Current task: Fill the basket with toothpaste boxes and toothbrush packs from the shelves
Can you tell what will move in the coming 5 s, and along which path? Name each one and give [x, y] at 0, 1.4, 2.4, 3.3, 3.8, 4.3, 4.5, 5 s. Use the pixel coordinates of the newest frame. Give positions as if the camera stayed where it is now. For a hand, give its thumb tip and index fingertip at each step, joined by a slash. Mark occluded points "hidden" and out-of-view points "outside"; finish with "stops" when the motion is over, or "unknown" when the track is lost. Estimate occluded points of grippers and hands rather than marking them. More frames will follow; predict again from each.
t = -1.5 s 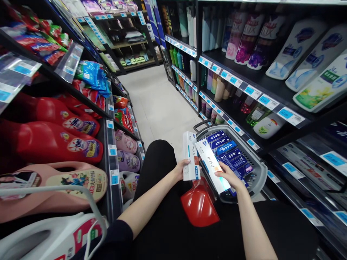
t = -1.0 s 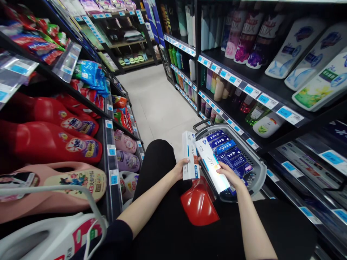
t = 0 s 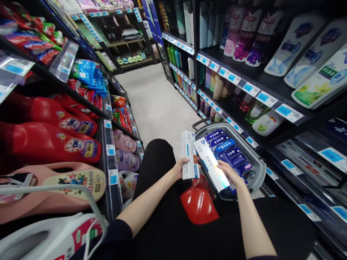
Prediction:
white toothpaste box with shiny blue print: [211, 165] [227, 152] [237, 163] [240, 163] stops
white toothpaste box with orange patch: [189, 155] [190, 156] [191, 157] [192, 156] [199, 159] [209, 163] stops
left hand: [189, 160]/[198, 156] [189, 162]/[200, 157] [190, 162]/[201, 160] [196, 162]/[200, 160] [184, 150]/[185, 145] [190, 151]/[192, 156] [191, 151]/[192, 157] [192, 152]/[194, 159]
right hand: [217, 166]/[213, 163] [227, 162]/[233, 148] [239, 167]/[241, 159] [196, 172]/[198, 159] [214, 168]/[210, 163] [227, 159]/[219, 165] stops

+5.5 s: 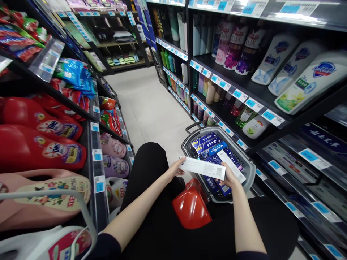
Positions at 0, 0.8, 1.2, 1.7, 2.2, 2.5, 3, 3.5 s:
white toothpaste box with orange patch: [202, 168] [202, 168] [201, 167] [205, 166] [203, 164] [229, 162] [239, 161] [236, 158]
left hand: [185, 156]/[187, 163] [185, 156]/[187, 164] [184, 157]/[186, 162] [186, 165]/[187, 157] [187, 163]/[186, 157] [192, 167]/[191, 163] [186, 186]/[186, 179] [186, 185]/[185, 179]
right hand: [220, 163]/[212, 169] [220, 163]/[212, 169] [217, 163]/[213, 165] [227, 156]/[219, 159] [219, 161]/[219, 158] [244, 161]/[245, 161] [250, 162]/[251, 166] [237, 163]/[241, 158]

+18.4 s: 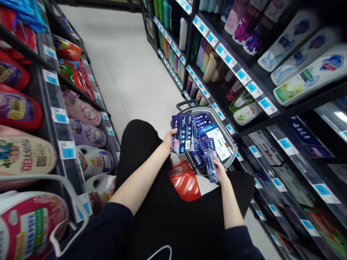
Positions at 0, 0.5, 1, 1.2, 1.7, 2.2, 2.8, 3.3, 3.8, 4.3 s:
bunch of small blue-purple toothpaste boxes: [211, 160] [208, 151] [209, 151] [209, 150] [208, 151] [205, 149] stops
small blue-purple toothpaste box: hidden hidden hidden hidden [214, 152] [214, 152] [211, 147] [224, 145] [232, 146] [231, 146]
right hand: [213, 159]/[210, 157] [194, 158]/[199, 151] [194, 156]/[199, 148] [193, 157]/[198, 149] [196, 160]/[201, 154] [198, 165]/[202, 159] [210, 155]/[215, 149] [226, 150]/[220, 148] [235, 151]/[228, 149] [234, 151]/[228, 148]

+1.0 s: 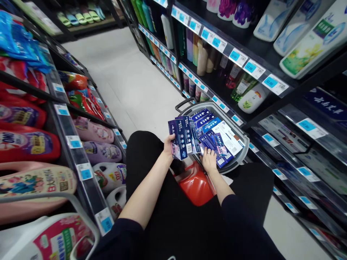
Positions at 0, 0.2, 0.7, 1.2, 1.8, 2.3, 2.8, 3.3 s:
small blue-purple toothpaste box: hidden hidden [222, 149] [222, 149] [218, 143] [231, 139] [240, 139] [238, 139]
right hand: [201, 155]/[206, 147] [200, 156]/[205, 147] [205, 159]/[209, 152] [208, 164]/[211, 157] [218, 151]/[223, 145] [234, 144]/[227, 143] [243, 145]/[236, 144] [242, 144]/[236, 142]

